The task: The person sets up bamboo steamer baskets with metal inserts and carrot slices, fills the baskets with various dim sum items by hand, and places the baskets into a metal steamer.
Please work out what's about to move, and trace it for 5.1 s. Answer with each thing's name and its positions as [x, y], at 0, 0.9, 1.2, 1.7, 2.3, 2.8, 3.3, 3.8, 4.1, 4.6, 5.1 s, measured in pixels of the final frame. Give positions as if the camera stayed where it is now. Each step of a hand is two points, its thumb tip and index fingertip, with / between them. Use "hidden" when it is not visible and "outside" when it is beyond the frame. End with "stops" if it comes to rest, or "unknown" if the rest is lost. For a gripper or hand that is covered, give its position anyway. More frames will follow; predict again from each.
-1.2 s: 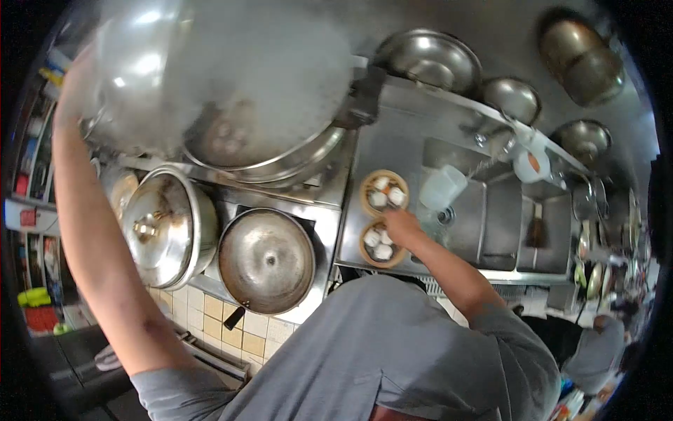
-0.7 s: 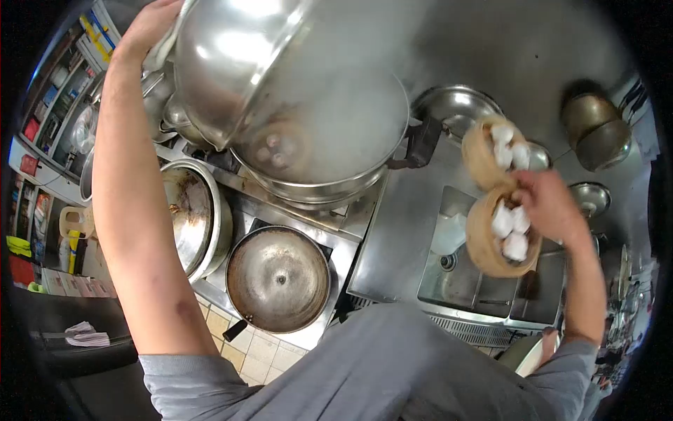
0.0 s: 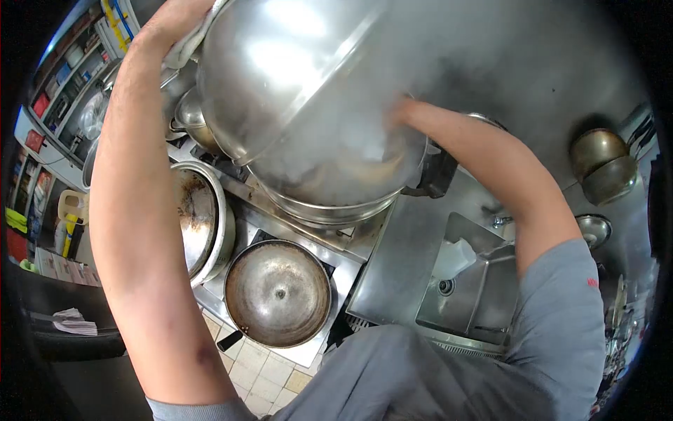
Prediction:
domed steel steamer lid: [282, 68] [382, 135] [363, 138] [345, 120] [303, 100] [293, 93] [299, 89] [323, 130] stops
folded white towel: [192, 40] [277, 19] stops
steel steamer tier with black handles: [336, 156] [347, 181] [353, 181] [354, 171] [347, 156] [343, 151] [344, 148] [331, 193] [333, 186] stops
translucent plastic pitcher: [454, 259] [457, 258] [462, 261] [502, 256] [491, 218] [512, 164] [510, 146] [476, 270] [457, 272] [450, 274] [450, 274]
left hand: outside [453, 170]/[451, 148] [455, 151]/[461, 126] [458, 124]/[462, 93] [449, 98]/[449, 73] [444, 93]/[440, 76] [448, 100]/[447, 72] [454, 171]/[452, 148] [464, 258]/[468, 238] [254, 355]/[251, 351] [268, 331]/[273, 331]
right hand: [359, 107]/[357, 104] [472, 246]/[460, 250] [478, 246]/[472, 244] [518, 237]/[516, 245] [477, 170]/[481, 157] [456, 146]/[452, 144] [440, 150]/[435, 147] [476, 241]/[479, 247] [457, 271]/[455, 271] [484, 246]/[482, 241] [436, 355]/[442, 346]

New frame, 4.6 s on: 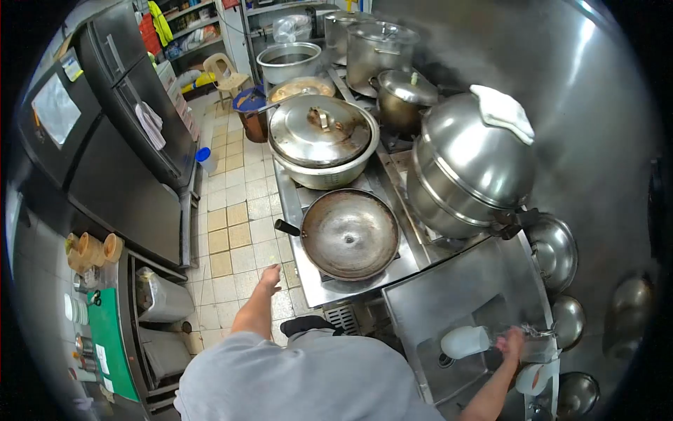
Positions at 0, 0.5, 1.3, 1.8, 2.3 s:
left hand: [280, 264]/[278, 261] [304, 263]/[307, 266] [284, 406]/[293, 405] outside outside
right hand: [509, 329]/[509, 328] [406, 387]/[416, 384] [164, 409]/[166, 408] [101, 381]/[100, 377] [105, 370]/[103, 362]

